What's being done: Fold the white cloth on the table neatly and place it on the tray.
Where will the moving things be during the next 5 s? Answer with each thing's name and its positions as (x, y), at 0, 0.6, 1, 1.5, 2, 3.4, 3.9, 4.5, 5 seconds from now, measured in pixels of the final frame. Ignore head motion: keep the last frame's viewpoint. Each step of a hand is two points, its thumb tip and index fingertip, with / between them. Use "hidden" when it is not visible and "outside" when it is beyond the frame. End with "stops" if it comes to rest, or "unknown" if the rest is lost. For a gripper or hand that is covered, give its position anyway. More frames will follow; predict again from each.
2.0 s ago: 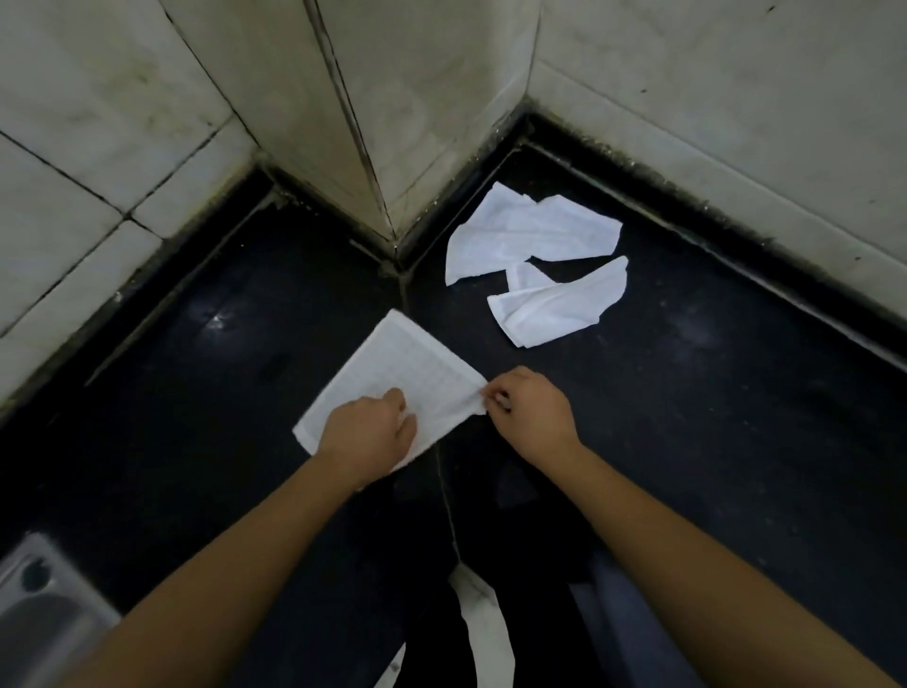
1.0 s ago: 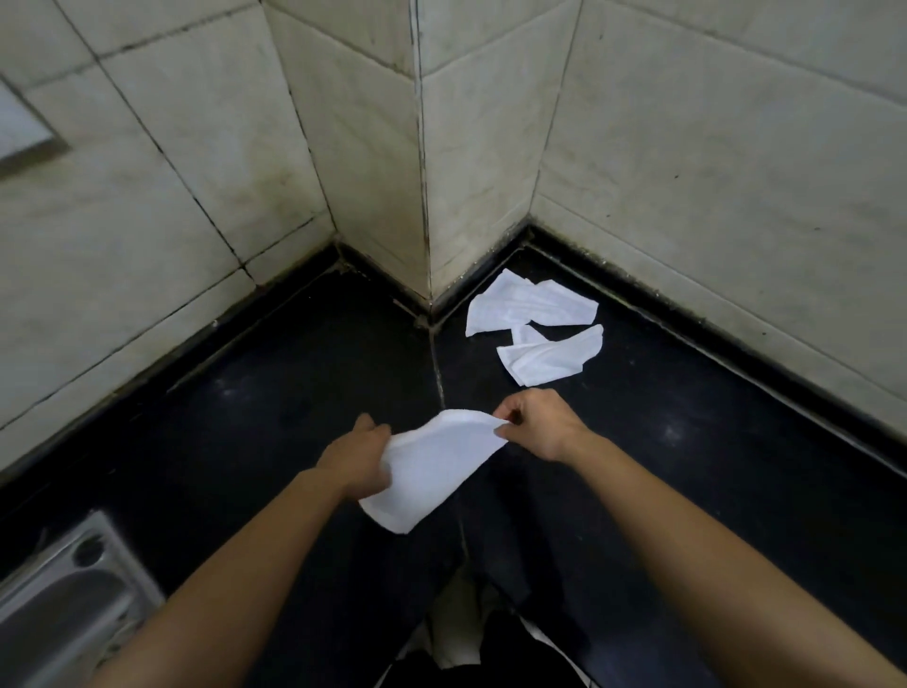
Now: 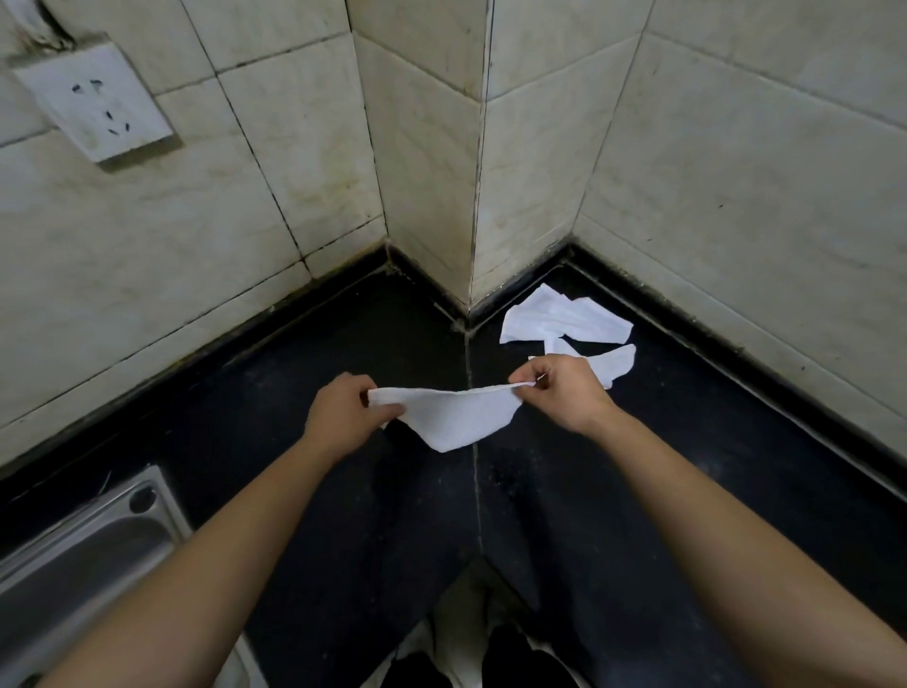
white square cloth: (451, 414) (442, 408) (442, 394) (436, 274) (452, 450) (449, 431) stops
left hand: (400, 407)/(378, 409) (394, 380)/(395, 380) (398, 356)/(399, 356) (377, 297)/(371, 290) (387, 539)/(389, 529) (401, 410)/(393, 392) (420, 431)/(409, 401) stops
right hand: (519, 389)/(512, 387) (506, 384)/(499, 382) (507, 368)/(501, 365) (510, 293)/(499, 280) (528, 501)/(513, 497) (500, 407)/(503, 386) (441, 433)/(447, 400) (498, 420)/(527, 414) (500, 420)/(505, 424)

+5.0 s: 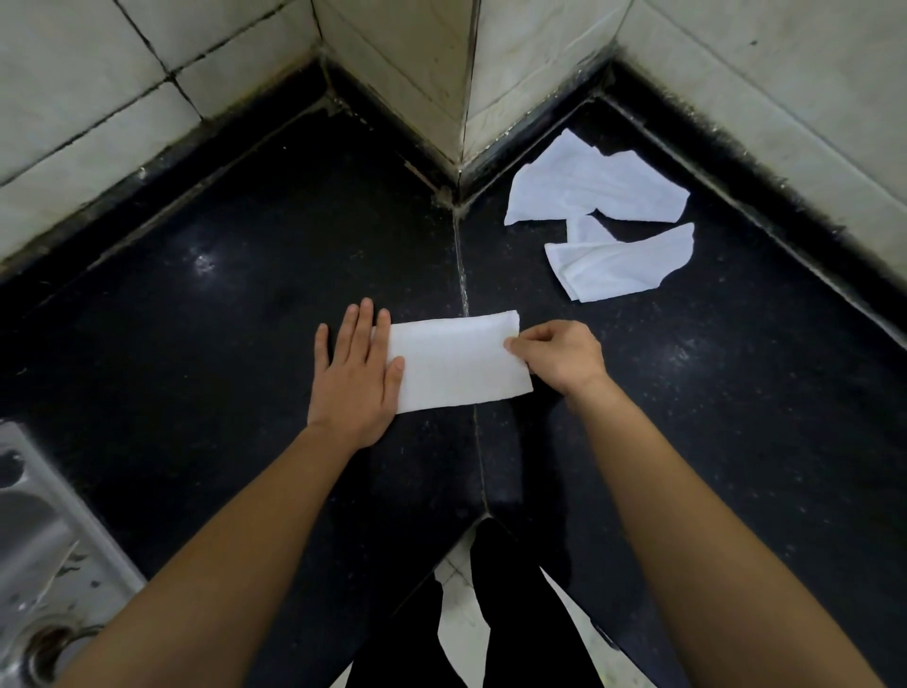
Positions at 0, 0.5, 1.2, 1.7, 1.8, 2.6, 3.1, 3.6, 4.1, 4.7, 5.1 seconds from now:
white square cloth: (439, 365) (423, 368) (391, 370) (377, 371) (379, 371) (389, 371) (419, 309) (596, 350) outside hidden hidden
left hand: (394, 357)/(377, 312) (358, 393)/(352, 341) (296, 377)/(278, 333) (297, 380)/(280, 333) (291, 370)/(277, 335) (364, 387)/(345, 333) (311, 314)/(286, 261) (549, 305)/(555, 279) outside unknown
right hand: (508, 340)/(515, 345) (502, 352)/(509, 358) (408, 330)/(415, 324) (366, 363)/(368, 350) (410, 354)/(403, 341) (418, 348)/(436, 334) (417, 277)/(419, 275) (668, 318)/(639, 282) outside unknown

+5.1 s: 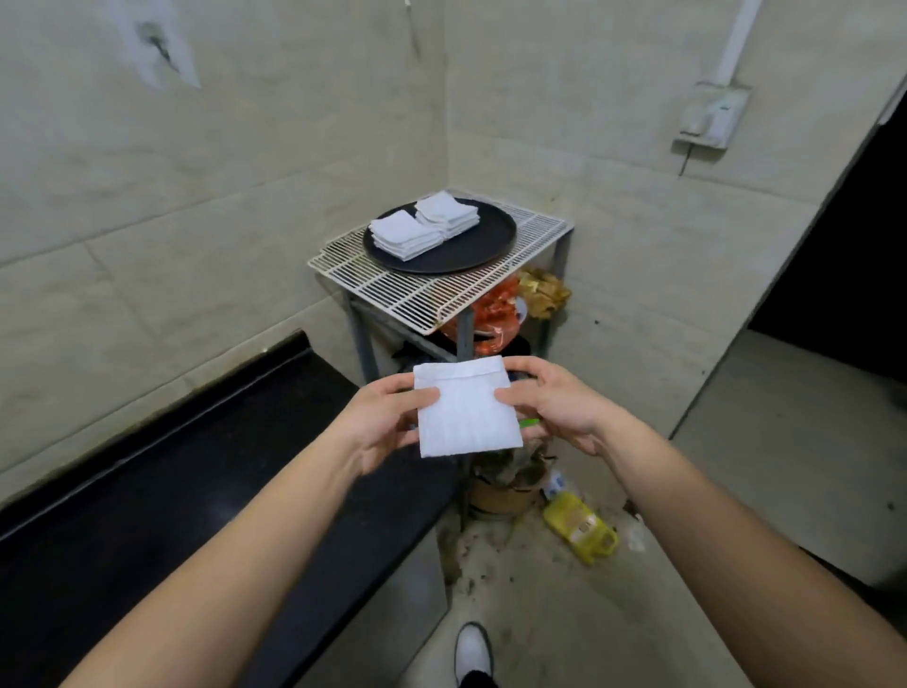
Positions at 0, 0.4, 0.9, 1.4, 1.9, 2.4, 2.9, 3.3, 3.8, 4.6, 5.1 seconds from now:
white square cloth: (468, 407) (465, 250) (420, 213) (406, 212) (408, 215) (412, 217) (412, 217) hidden hidden hidden hidden
left hand: (438, 394)/(440, 380) (443, 244)/(442, 240) (400, 213)/(398, 210) (385, 218)/(375, 216) (386, 230)/(375, 225) (350, 194)/(334, 201) (184, 333)/(118, 341) outside unknown
right hand: (498, 393)/(493, 368) (488, 242)/(479, 229) (431, 196)/(428, 197) (421, 201)/(420, 207) (426, 205)/(422, 210) (408, 169)/(406, 171) (246, 274)/(225, 243) outside outside outside outside

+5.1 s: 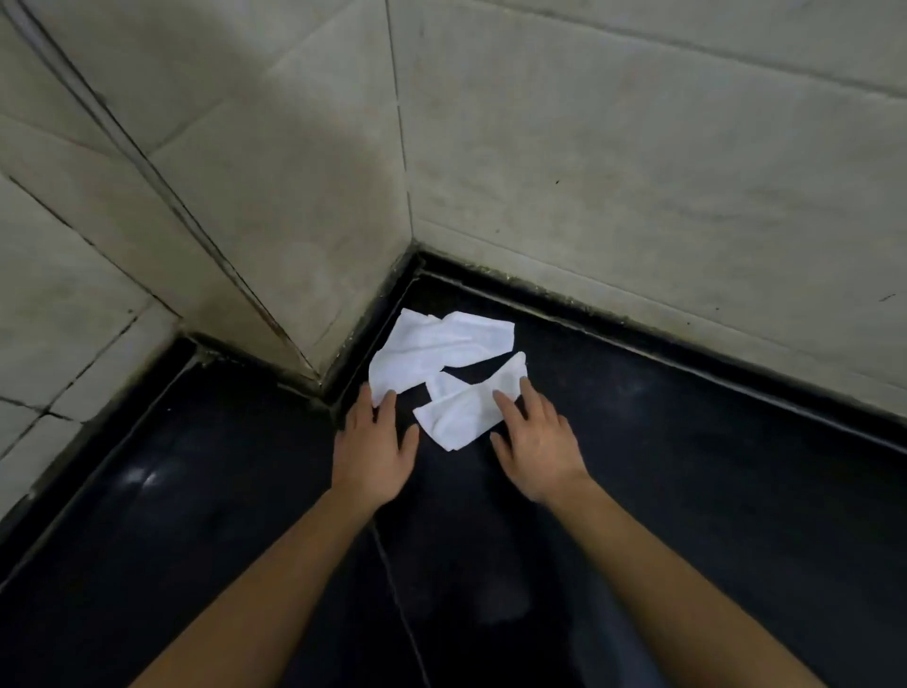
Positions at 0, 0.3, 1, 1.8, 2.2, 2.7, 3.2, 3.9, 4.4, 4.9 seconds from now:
white square cloth: (468, 409) (468, 409) (468, 476) (561, 562) (559, 657) (560, 605) (608, 482) (549, 627) (549, 592) (535, 572)
left hand: (414, 425)/(388, 392) (429, 425)/(409, 397) (440, 518)/(440, 510) (551, 532)/(565, 526) (525, 590)/(548, 593) (519, 583)/(534, 588) (513, 444)/(517, 445) outside (463, 591)/(458, 580) (450, 553)/(444, 547)
right hand: (495, 433)/(501, 388) (507, 450)/(492, 404) (522, 497)/(510, 475) (650, 545)/(651, 491) (603, 594)/(579, 572) (613, 624)/(630, 638) (752, 444)/(737, 437) outside (630, 564)/(632, 558) (603, 514)/(602, 513)

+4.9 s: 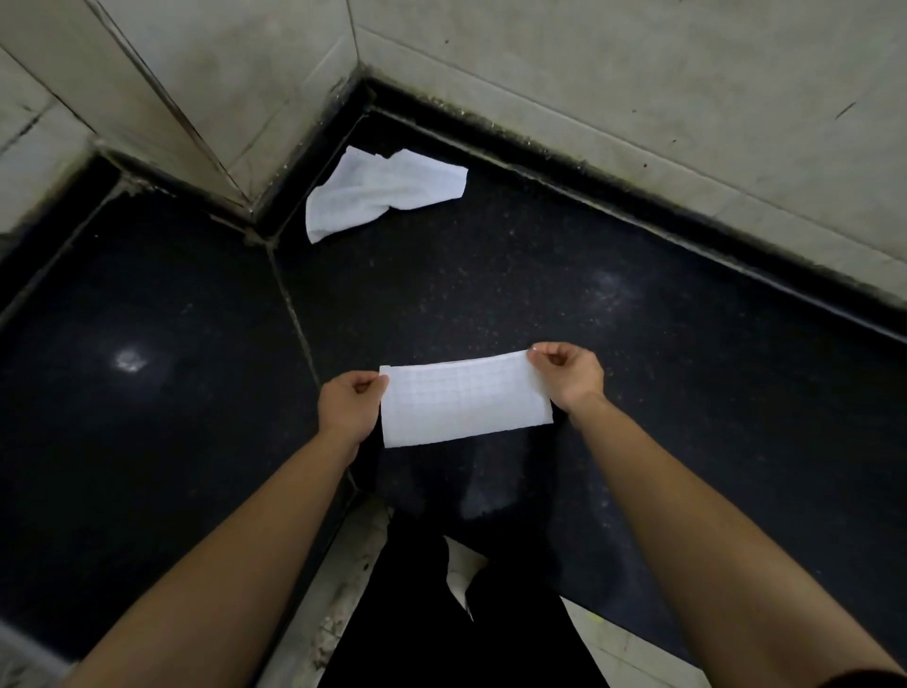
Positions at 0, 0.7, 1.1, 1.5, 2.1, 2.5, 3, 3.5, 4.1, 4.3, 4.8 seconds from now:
white square cloth: (463, 400) (464, 399) (464, 403) (463, 402) (463, 402) (463, 402) (469, 401) (418, 404) (411, 408) (419, 409) (419, 408)
left hand: (381, 378)/(378, 375) (387, 419)/(367, 413) (385, 436)/(371, 420) (408, 419)/(397, 382) (412, 416)/(399, 372) (462, 412)/(442, 362) (454, 393)/(428, 351) (337, 390)/(370, 401) (368, 402)/(376, 403) (386, 416)/(384, 406) (393, 417)/(389, 380)
right hand: (532, 351)/(532, 350) (544, 398)/(559, 383) (540, 410)/(553, 388) (505, 407)/(517, 367) (527, 407)/(546, 362) (534, 392)/(556, 380) (530, 384)/(537, 386) (412, 402)/(413, 391) (441, 411)/(437, 393) (460, 418)/(456, 398) (451, 407)/(452, 375)

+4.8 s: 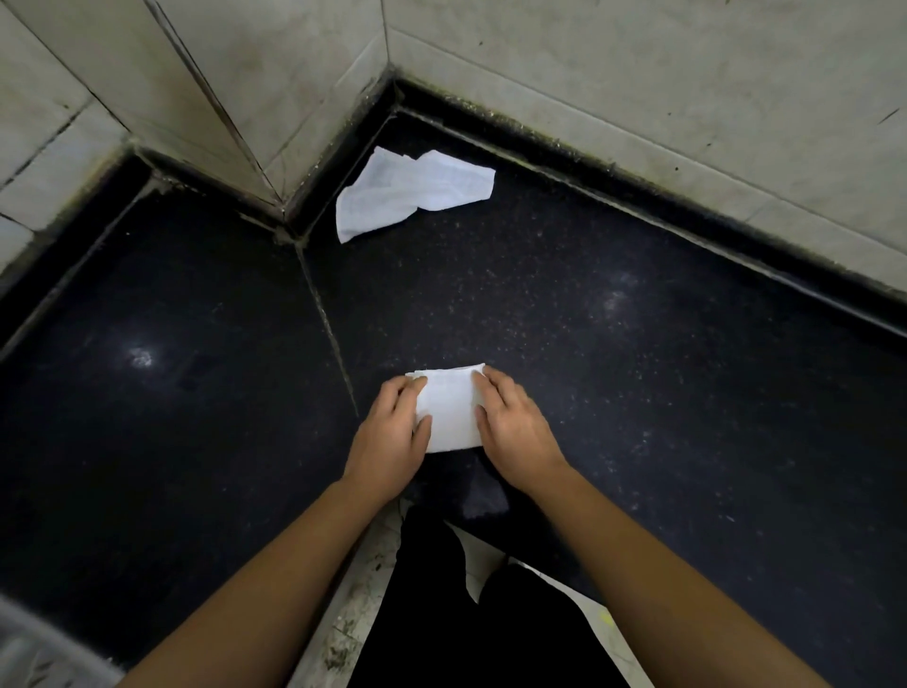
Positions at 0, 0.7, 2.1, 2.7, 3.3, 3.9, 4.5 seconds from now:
white square cloth: (449, 409) (443, 410) (633, 358) outside outside hidden outside
left hand: (424, 418)/(420, 380) (428, 440)/(408, 397) (615, 337)/(624, 336) outside unknown
right hand: (482, 408)/(482, 376) (456, 423)/(458, 369) (685, 356)/(681, 321) outside unknown

